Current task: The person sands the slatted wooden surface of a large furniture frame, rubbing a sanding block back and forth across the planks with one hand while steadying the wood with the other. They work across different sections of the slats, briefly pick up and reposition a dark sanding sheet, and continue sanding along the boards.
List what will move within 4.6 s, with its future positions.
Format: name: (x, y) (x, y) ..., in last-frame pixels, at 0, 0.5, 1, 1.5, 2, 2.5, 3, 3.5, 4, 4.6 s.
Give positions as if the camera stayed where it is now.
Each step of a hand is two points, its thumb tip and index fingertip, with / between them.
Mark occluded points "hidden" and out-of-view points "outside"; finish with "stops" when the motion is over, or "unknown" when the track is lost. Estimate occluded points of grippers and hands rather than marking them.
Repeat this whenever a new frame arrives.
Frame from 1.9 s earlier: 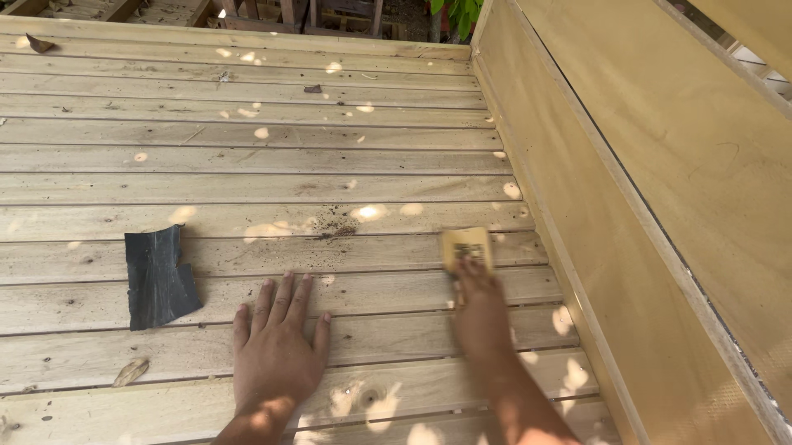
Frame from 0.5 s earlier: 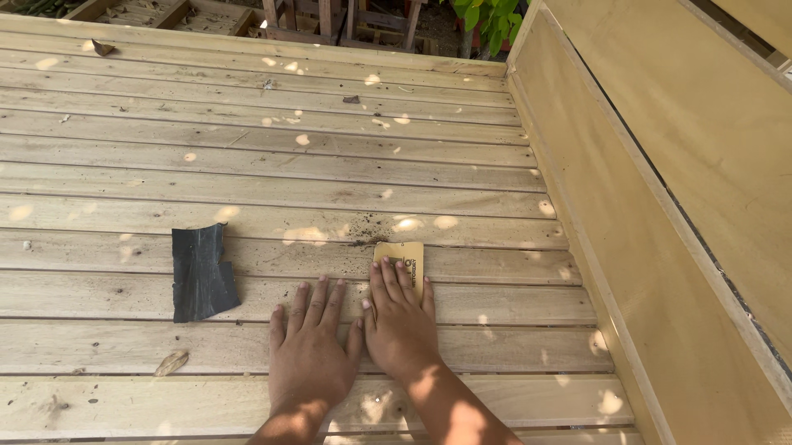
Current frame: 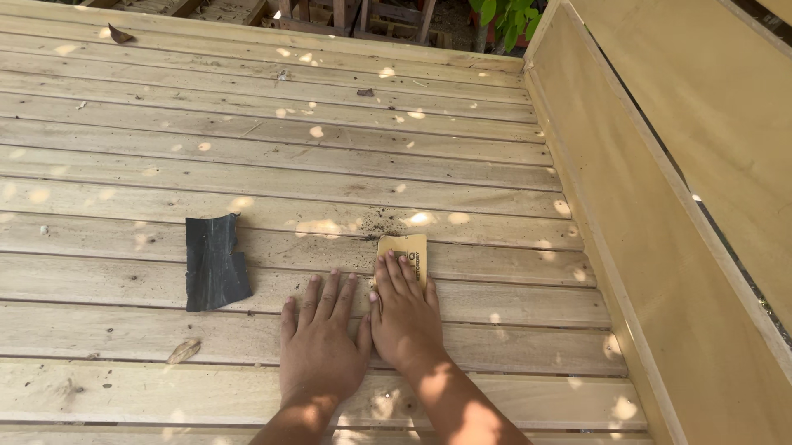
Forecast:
tan-backed folded sandpaper: (402, 260) (400, 256) (391, 260) (460, 272) (497, 297) (539, 306) (539, 306) (518, 305) (474, 310) (405, 309)
left hand: (366, 317)/(352, 273) (356, 314)/(350, 275) (353, 314)/(347, 272) (351, 315)/(343, 271) (349, 315)/(341, 271) (350, 314)/(341, 271) (351, 314)/(343, 269) (352, 315)/(343, 271) (353, 314)/(344, 271) (339, 316)/(334, 275)
right hand: (376, 298)/(383, 265) (376, 295)/(384, 265) (375, 296)/(377, 267) (436, 310)/(440, 280) (503, 335)/(497, 317) (553, 351)/(555, 328) (543, 342)/(548, 308) (531, 328)/(522, 318) (509, 331)/(493, 313) (432, 325)/(423, 319)

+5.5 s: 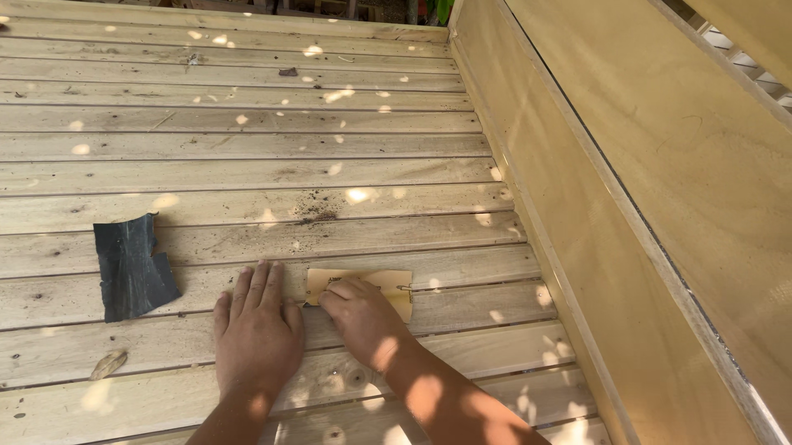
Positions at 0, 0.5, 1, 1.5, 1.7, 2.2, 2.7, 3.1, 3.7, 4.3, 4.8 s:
tan-backed folded sandpaper: (361, 287) (484, 273) (456, 274) (383, 283) (477, 274) (411, 279) (471, 257) (395, 271) (308, 282) (354, 263) (404, 231)
left hand: (288, 300)/(273, 264) (283, 300)/(269, 260) (289, 300)/(273, 261) (292, 300)/(278, 258) (292, 299)/(277, 259) (290, 302)/(275, 258) (292, 301)/(279, 261) (285, 299)/(271, 260) (269, 305)/(259, 270) (278, 303)/(263, 263) (274, 309)/(263, 266)
right hand: (337, 314)/(327, 306) (493, 288)/(487, 278) (472, 293)/(464, 277) (400, 302)/(389, 290) (490, 287)/(486, 277) (422, 299)/(415, 289) (474, 280)/(471, 245) (377, 296)/(378, 260) (322, 314)/(308, 289) (363, 291)/(356, 269) (405, 255)/(404, 234)

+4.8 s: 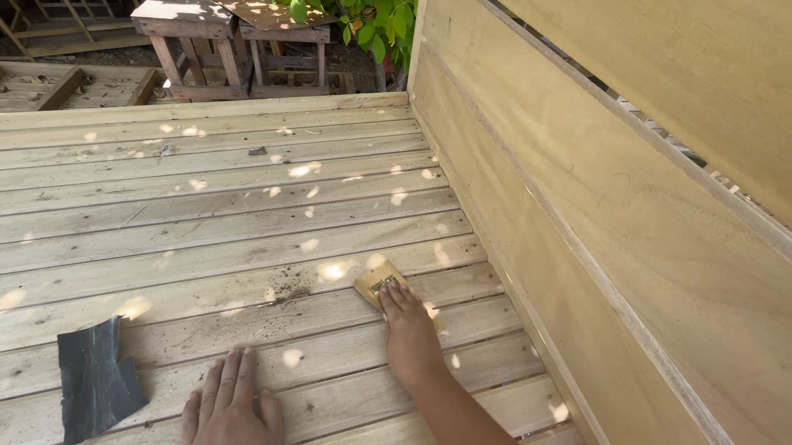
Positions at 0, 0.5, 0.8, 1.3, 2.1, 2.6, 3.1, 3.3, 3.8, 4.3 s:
tan-backed folded sandpaper: (386, 289) (472, 269) (468, 248) (464, 266) (425, 294) (426, 278) (471, 259) (478, 270) stops
left hand: (258, 391)/(245, 345) (266, 389)/(253, 343) (270, 385)/(258, 340) (278, 380)/(252, 342) (290, 353)/(249, 318) (286, 355)/(246, 318) stops
right hand: (390, 314)/(386, 292) (476, 300)/(472, 270) (472, 275)/(468, 257) (465, 285)/(463, 266) (432, 311)/(424, 288) (442, 305)/(430, 281) (481, 292)/(474, 267) (480, 296)/(474, 270) (484, 291)/(479, 268) (479, 287)/(479, 270)

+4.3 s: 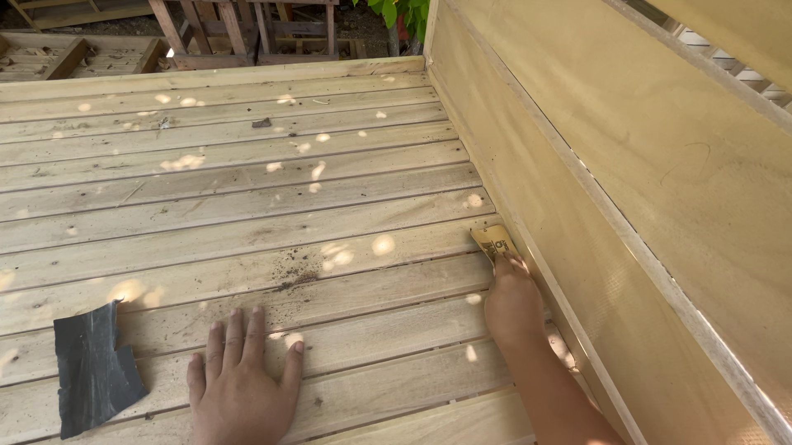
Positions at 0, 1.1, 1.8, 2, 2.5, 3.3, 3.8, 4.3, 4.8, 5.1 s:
tan-backed folded sandpaper: (496, 246) (369, 258) (268, 280) (298, 243) (307, 280) (322, 311) (300, 340) (383, 395) (451, 275) (271, 308)
left hand: (295, 343)/(252, 301) (286, 343)/(250, 308) (275, 349)/(238, 304) (267, 350)/(233, 305) (272, 350)/(243, 308) (272, 351)/(243, 304) (331, 376)/(329, 344) (411, 411)/(414, 385) (491, 272)/(499, 251) (320, 309)/(333, 282)
right hand: (500, 270)/(500, 251) (377, 281)/(371, 268) (276, 304)/(264, 285) (331, 284)/(312, 253) (326, 302)/(315, 284) (342, 338)/(333, 312) (342, 373)/(337, 363) (487, 307)/(500, 277) (507, 310)/(516, 279) (489, 328)/(508, 286)

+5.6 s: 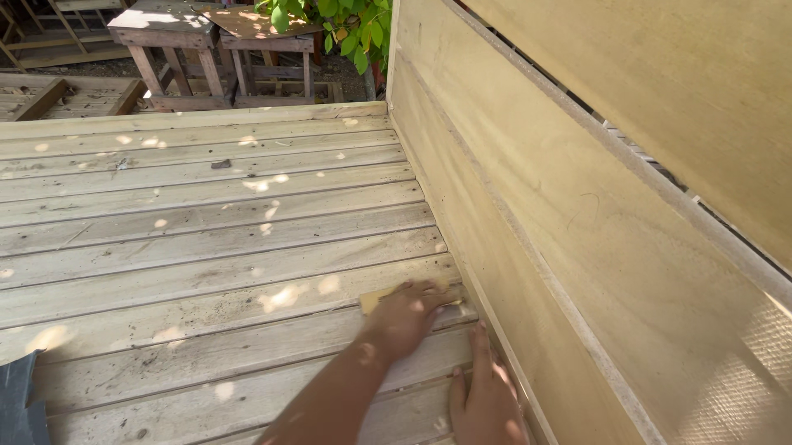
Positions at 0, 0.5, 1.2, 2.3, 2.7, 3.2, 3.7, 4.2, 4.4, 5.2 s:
tan-backed folded sandpaper: (402, 300) (376, 301) (373, 309) (119, 362) (284, 329) outside (243, 336) (162, 352) (329, 308) (170, 340)
left hand: (439, 311)/(444, 299) (413, 316)/(422, 306) (410, 323)/(419, 302) (162, 354)/(186, 328) (301, 336)/(331, 299) outside (278, 340)/(300, 331) (215, 355)/(241, 329) (365, 324)/(378, 312) (209, 349)/(230, 328)
right hand: (459, 371)/(485, 317) (456, 372)/(484, 319) (458, 373)/(491, 320) (345, 379)/(377, 335) (360, 374)/(389, 330) (362, 374)/(392, 337) (340, 394)/(371, 348) (319, 411)/(354, 352) (408, 391)/(456, 346) (395, 381)/(427, 347)

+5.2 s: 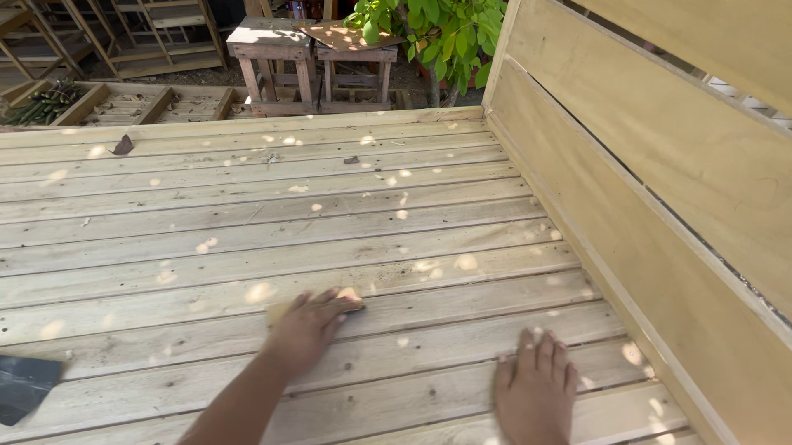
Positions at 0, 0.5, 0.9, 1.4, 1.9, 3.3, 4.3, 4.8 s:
tan-backed folded sandpaper: (309, 309) (294, 324) (383, 318) (392, 313) (276, 333) (248, 341) (147, 329) outside
left hand: (342, 318)/(354, 303) (326, 345)/(347, 324) (407, 346)/(425, 331) (415, 343)/(435, 327) (297, 361)/(327, 341) (279, 367)/(306, 341) (140, 343)/(149, 318) outside
right hand: (506, 358)/(533, 330) (437, 370)/(456, 336) (434, 374)/(457, 337) (430, 372)/(456, 335) (424, 374)/(456, 338) (448, 367)/(476, 336) (422, 357)/(468, 333) (219, 402)/(272, 345)

